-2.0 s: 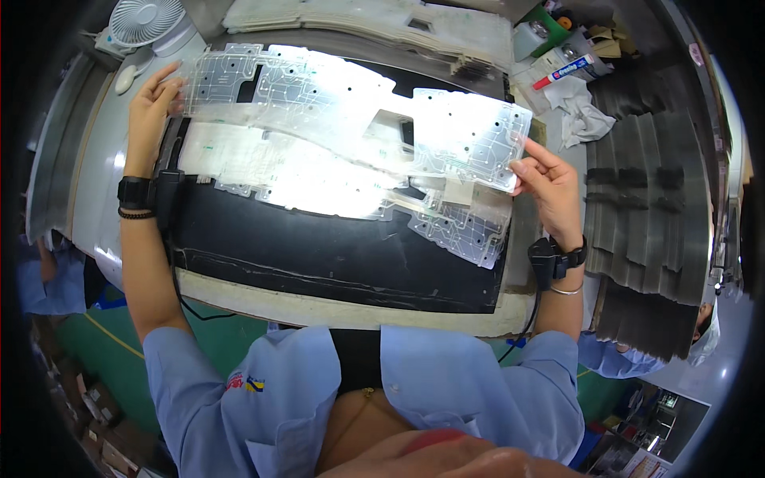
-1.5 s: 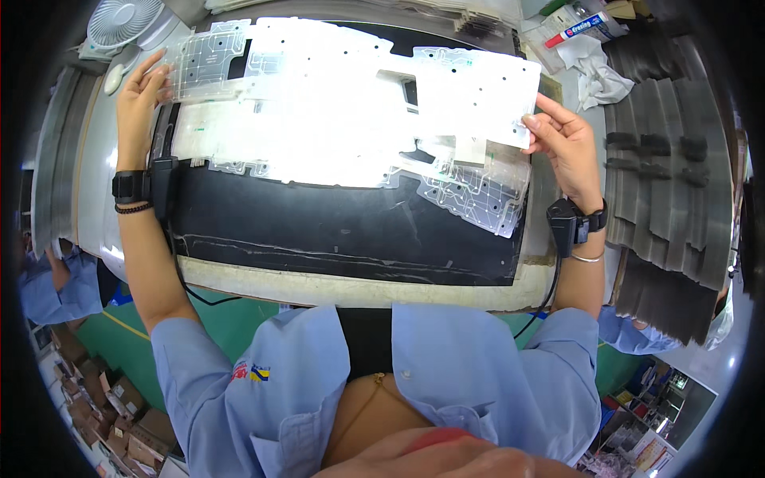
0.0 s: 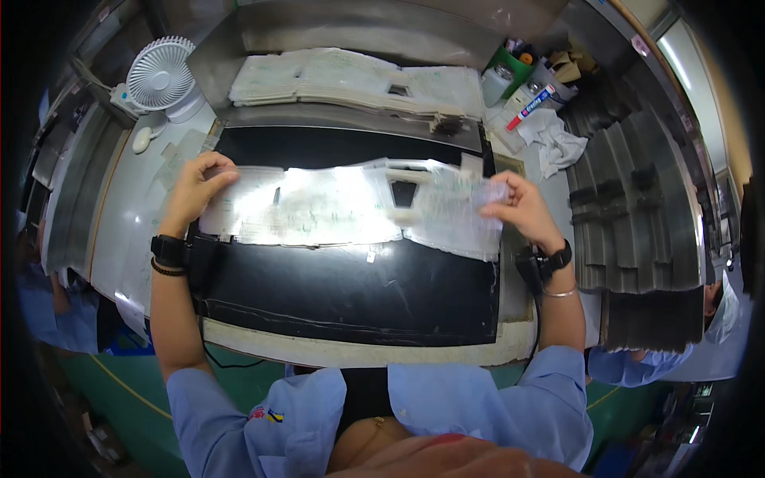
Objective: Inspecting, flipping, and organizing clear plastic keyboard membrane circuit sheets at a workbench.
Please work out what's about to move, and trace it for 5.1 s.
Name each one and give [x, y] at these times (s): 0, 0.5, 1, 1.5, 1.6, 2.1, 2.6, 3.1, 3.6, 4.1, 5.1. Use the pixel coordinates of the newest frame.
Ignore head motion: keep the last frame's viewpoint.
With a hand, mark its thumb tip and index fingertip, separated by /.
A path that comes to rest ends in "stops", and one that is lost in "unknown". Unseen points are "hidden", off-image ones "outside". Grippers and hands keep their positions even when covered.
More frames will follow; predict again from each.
clear keyboard membrane sheet: [356, 201] [351, 178] [352, 172] [367, 177] [366, 174] [383, 142] [382, 144] [382, 144] [364, 142] [345, 147] [325, 151]
left hand: [232, 179]/[232, 169] [216, 153]/[219, 149] [216, 152]/[216, 139] [229, 158]/[235, 132] [229, 159]/[236, 132] [238, 156]/[251, 159] [243, 162]/[256, 164] [241, 161]/[254, 164] [223, 155]/[235, 157] [192, 149]/[201, 148] [195, 145]/[204, 143]
right hand: [483, 217]/[484, 193] [493, 180]/[484, 162] [507, 175]/[502, 158] [525, 167]/[523, 151] [526, 169]/[520, 156] [546, 167]/[542, 156] [542, 167]/[539, 158] [543, 168]/[539, 158] [530, 168]/[524, 158] [499, 181]/[491, 165] [429, 161]/[434, 159]

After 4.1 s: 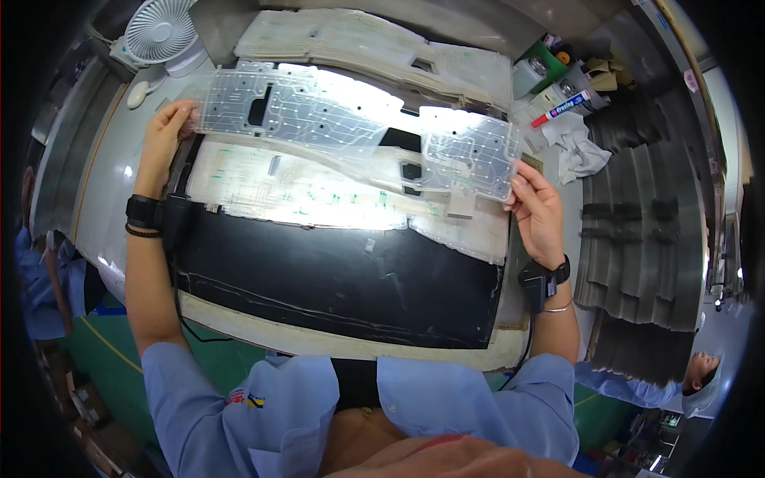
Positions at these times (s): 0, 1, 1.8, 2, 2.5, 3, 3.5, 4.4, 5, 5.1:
clear keyboard membrane sheet: [356, 119] [336, 120] [349, 120] [353, 118] [355, 120] [349, 121] [353, 122] [346, 114] [376, 44] [376, 44]
right hand: [519, 181]/[512, 163] [446, 147]/[451, 145] [479, 199]/[500, 167] [488, 193]/[497, 171] [511, 180]/[505, 173] [501, 182]/[492, 168] [504, 187]/[494, 170] [505, 177]/[496, 167] [519, 81]/[517, 73] [522, 100]/[524, 87]

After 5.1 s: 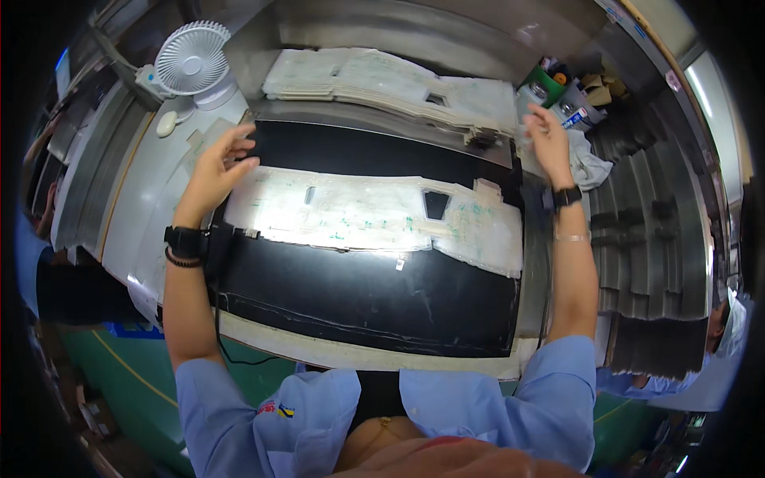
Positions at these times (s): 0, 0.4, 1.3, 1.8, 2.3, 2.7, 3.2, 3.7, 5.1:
clear keyboard membrane sheet: [377, 213] [381, 210] [390, 175] [408, 176] [405, 151] [411, 151] [396, 149] [388, 146] [374, 167]
left hand: [251, 166]/[245, 124] [262, 181]/[256, 164] [253, 150]/[257, 127] [265, 159]/[275, 154] [265, 151]/[278, 154] [267, 153]/[281, 157] [251, 148]/[260, 150] [235, 142]/[244, 142] [211, 138]/[217, 137]
right hand: [524, 123]/[525, 110] [507, 217]/[512, 194] [538, 180]/[541, 165] [562, 187]/[557, 175] [560, 181]/[554, 172] [562, 182]/[555, 174] [552, 184]/[544, 173] [551, 183]/[545, 168] [515, 198]/[510, 181]

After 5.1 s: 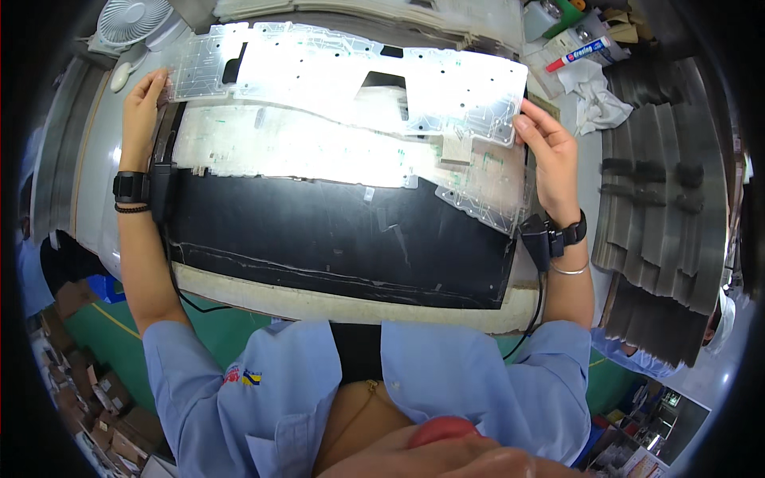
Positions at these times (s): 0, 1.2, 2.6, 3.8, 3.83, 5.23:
clear keyboard membrane sheet: [347, 78] outside stops
clear keyboard membrane sheet: [353, 149] [357, 137] [356, 81] [363, 86] [365, 84] [404, 59]
left hand: [163, 75]/[172, 72] [242, 132]/[234, 83] [191, 73]/[196, 56] [207, 73]/[218, 68] [205, 71]/[217, 68] [223, 75]/[242, 76]
right hand: [522, 123]/[517, 102] [509, 174]/[525, 122] [543, 116]/[539, 95] [569, 135]/[559, 110] [566, 143]/[552, 110] [578, 121]/[570, 109]

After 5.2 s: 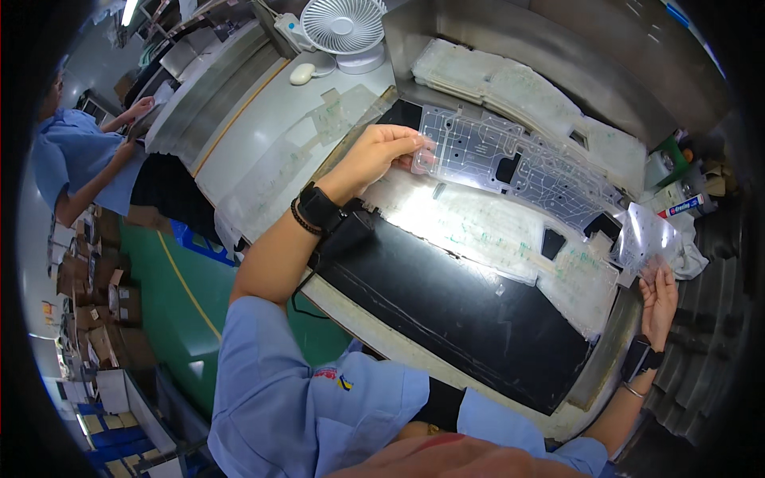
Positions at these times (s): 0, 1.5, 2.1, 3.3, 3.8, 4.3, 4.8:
clear keyboard membrane sheet: [552, 185] [564, 187] [528, 170] [500, 174] [506, 168] [535, 109] [540, 104]
left hand: [419, 140]/[431, 147] [419, 135]/[434, 143] [377, 103]/[390, 106] [350, 97]/[360, 97] [367, 106]/[373, 105] [365, 96]/[359, 75] [461, 84]/[469, 79]
right hand: [662, 270]/[659, 258] [675, 277]/[675, 260] [652, 273]/[647, 258] [626, 282]/[627, 259] [632, 271]/[630, 260] [640, 176]/[642, 168] [647, 173]/[651, 161]

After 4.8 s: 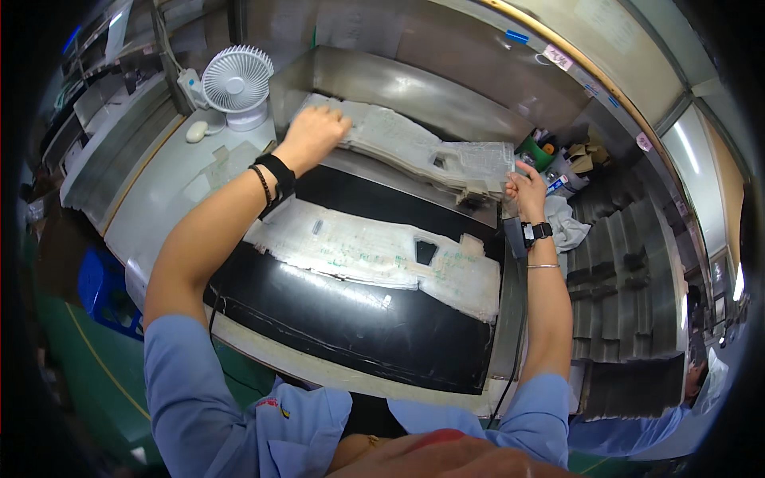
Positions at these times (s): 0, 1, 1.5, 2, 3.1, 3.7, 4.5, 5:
clear keyboard membrane sheet: [373, 249] [373, 249] [390, 216] [383, 219] [400, 227] [415, 205] [409, 196] [387, 190]
left hand: [333, 130]/[340, 125] [281, 240]/[285, 184] [273, 188]/[273, 184] [265, 173]/[265, 170] [287, 192]/[299, 174] [291, 186]/[298, 194] [286, 182]/[295, 190] [260, 162]/[270, 168]
right hand: [512, 175]/[516, 164] [489, 338]/[495, 301] [496, 254]/[499, 247] [501, 245]/[503, 226] [539, 246]/[536, 236] [545, 241]/[544, 234] [540, 243]/[538, 235] [522, 243]/[520, 232]

